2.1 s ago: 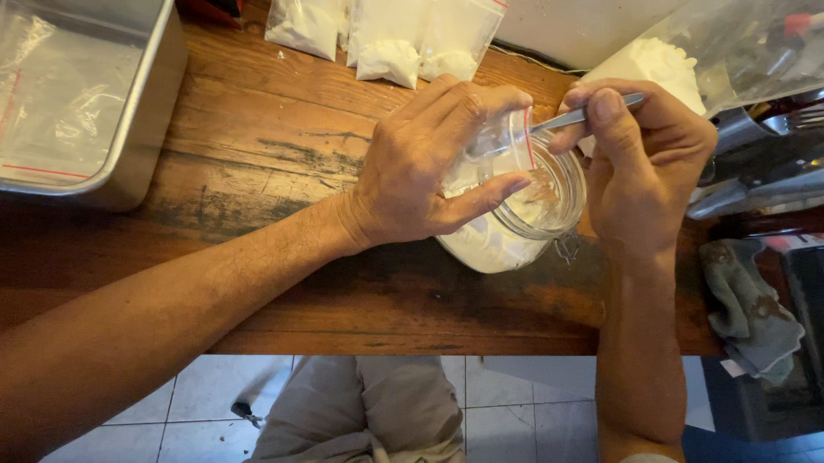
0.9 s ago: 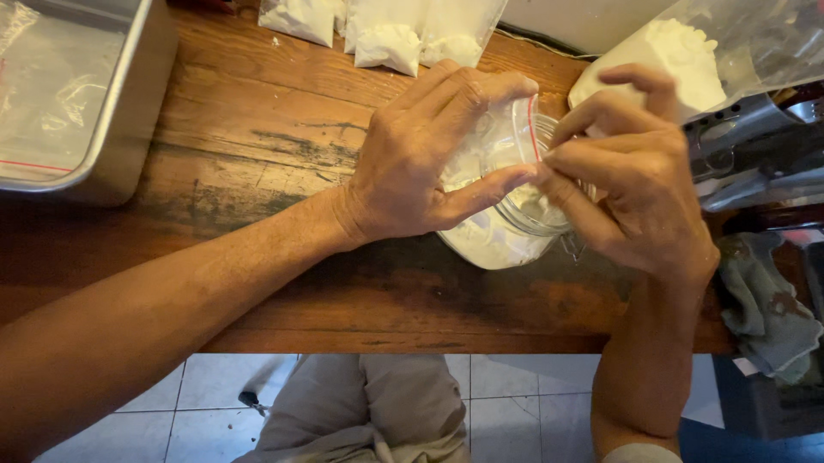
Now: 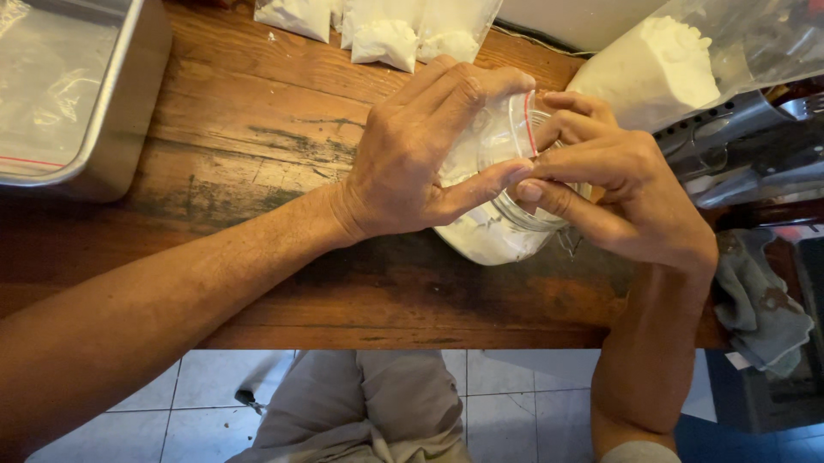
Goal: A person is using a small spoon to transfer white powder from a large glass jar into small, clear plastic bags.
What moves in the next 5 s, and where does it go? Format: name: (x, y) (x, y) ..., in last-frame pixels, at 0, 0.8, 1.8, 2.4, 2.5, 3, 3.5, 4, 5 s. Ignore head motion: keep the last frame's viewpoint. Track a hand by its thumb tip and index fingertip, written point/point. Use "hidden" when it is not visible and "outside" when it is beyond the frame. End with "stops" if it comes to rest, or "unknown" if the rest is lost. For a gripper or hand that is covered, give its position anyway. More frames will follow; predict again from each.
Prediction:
small metal spoon: (536, 195) (604, 122) (564, 108) (562, 108) (560, 107) (560, 107) (556, 110) (563, 102) hidden
right hand: (518, 193)/(513, 200) (671, 52)/(634, 84) (608, 69)/(578, 85) (606, 70)/(580, 88) (606, 70)/(580, 86) (605, 70)/(580, 87) (602, 71)/(578, 86) (610, 73)/(584, 78) (516, 197)/(512, 203)

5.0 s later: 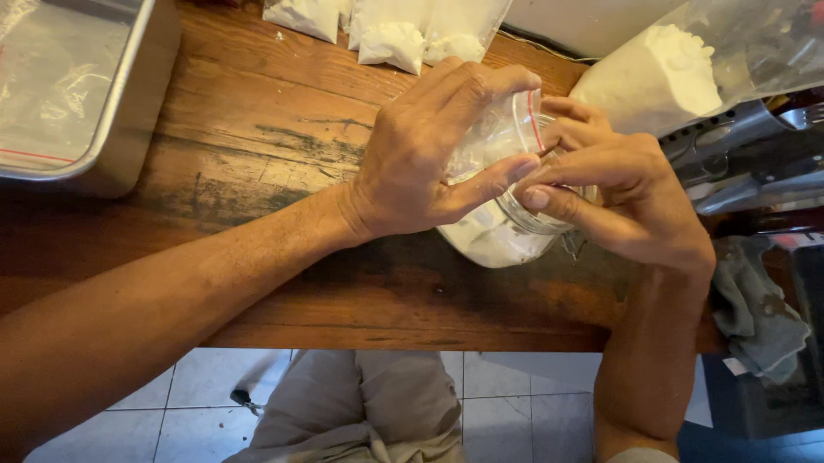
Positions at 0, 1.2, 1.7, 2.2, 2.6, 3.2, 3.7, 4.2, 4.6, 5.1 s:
small metal spoon: hidden (594, 106) (572, 110) (569, 111) (567, 111) (563, 115) (565, 116) (615, 107) (580, 146) (533, 199)
small clear zip bag with red seal: (497, 136) (501, 140) (502, 141) (502, 140) (500, 140) (500, 141) (500, 139) (488, 120) (488, 121) (497, 130)
left hand: (536, 157)/(533, 84) (539, 164)/(535, 90) (540, 166)/(536, 91) (542, 167)/(536, 91) (542, 168)/(535, 92) (542, 168)/(537, 92) (541, 162)/(538, 86) (529, 134)/(520, 63) (527, 135)/(519, 63) (533, 148)/(529, 81)
right hand: (524, 200)/(520, 206) (636, 74)/(608, 82) (610, 80)/(584, 90) (608, 80)/(584, 90) (608, 82)/(585, 88) (605, 82)/(582, 91) (601, 91)/(579, 93) (689, 59)/(650, 86) (517, 173)/(513, 170) (535, 171)/(541, 207)

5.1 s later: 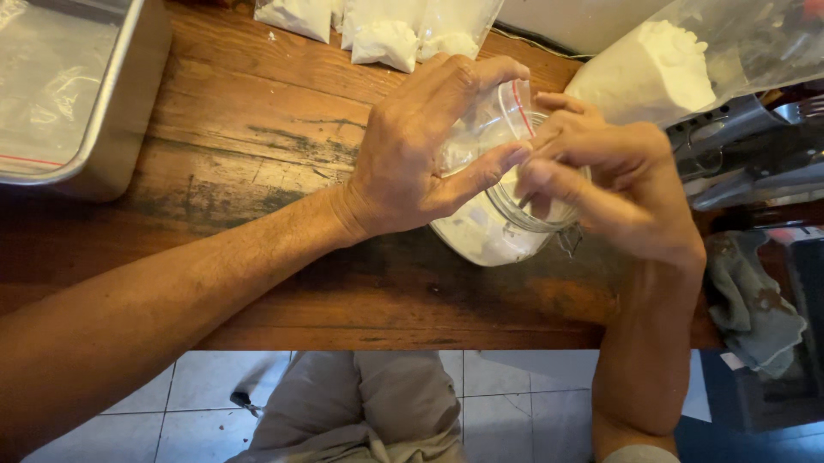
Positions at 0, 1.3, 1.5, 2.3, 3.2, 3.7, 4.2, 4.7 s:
small metal spoon: (527, 197) (562, 109) (565, 108) (619, 115) (591, 139) (577, 152) (605, 97) (573, 108)
small clear zip bag with red seal: (489, 129) (491, 136) (492, 136) (440, 67) (482, 122) (488, 129) (492, 138) (491, 139)
left hand: (526, 146)/(521, 78) (530, 160)/(527, 84) (532, 161)/(527, 85) (474, 63)/(477, 30) (520, 139)/(513, 69) (529, 151)/(523, 76) (534, 162)/(527, 83) (535, 165)/(528, 82)
right hand: (528, 169)/(535, 206) (607, 74)/(583, 87) (608, 75)/(586, 88) (703, 57)/(653, 89) (509, 179)/(506, 193) (609, 79)/(579, 114) (684, 55)/(639, 77) (625, 69)/(590, 94)

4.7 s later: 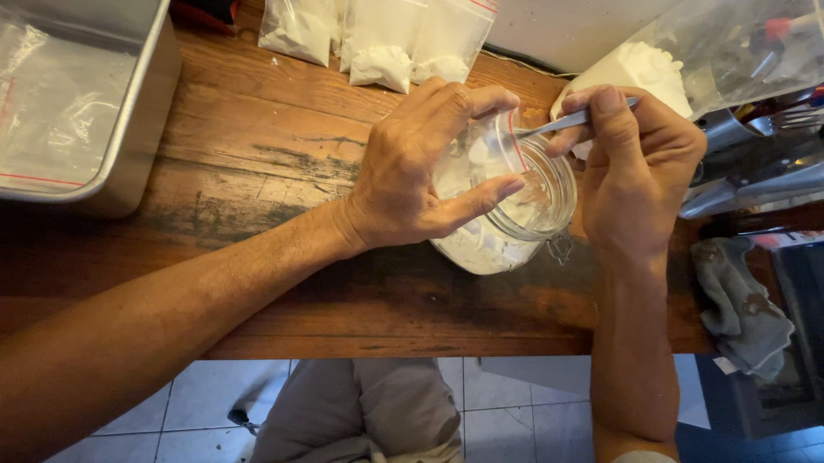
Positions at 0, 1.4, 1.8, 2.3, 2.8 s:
small metal spoon: (556, 125) (616, 117) hidden hidden hidden
small clear zip bag with red seal: (480, 154) (473, 142) (471, 136) (474, 140) (477, 143)
left hand: (522, 177)/(513, 102) (514, 162)/(503, 92) (506, 149)/(494, 83) (511, 156)/(501, 93) (515, 162)/(503, 97)
right hand: (601, 89)/(571, 111) (688, 75)/(646, 101) (518, 134)/(515, 159) (497, 198)/(495, 198) (509, 202)/(510, 217)

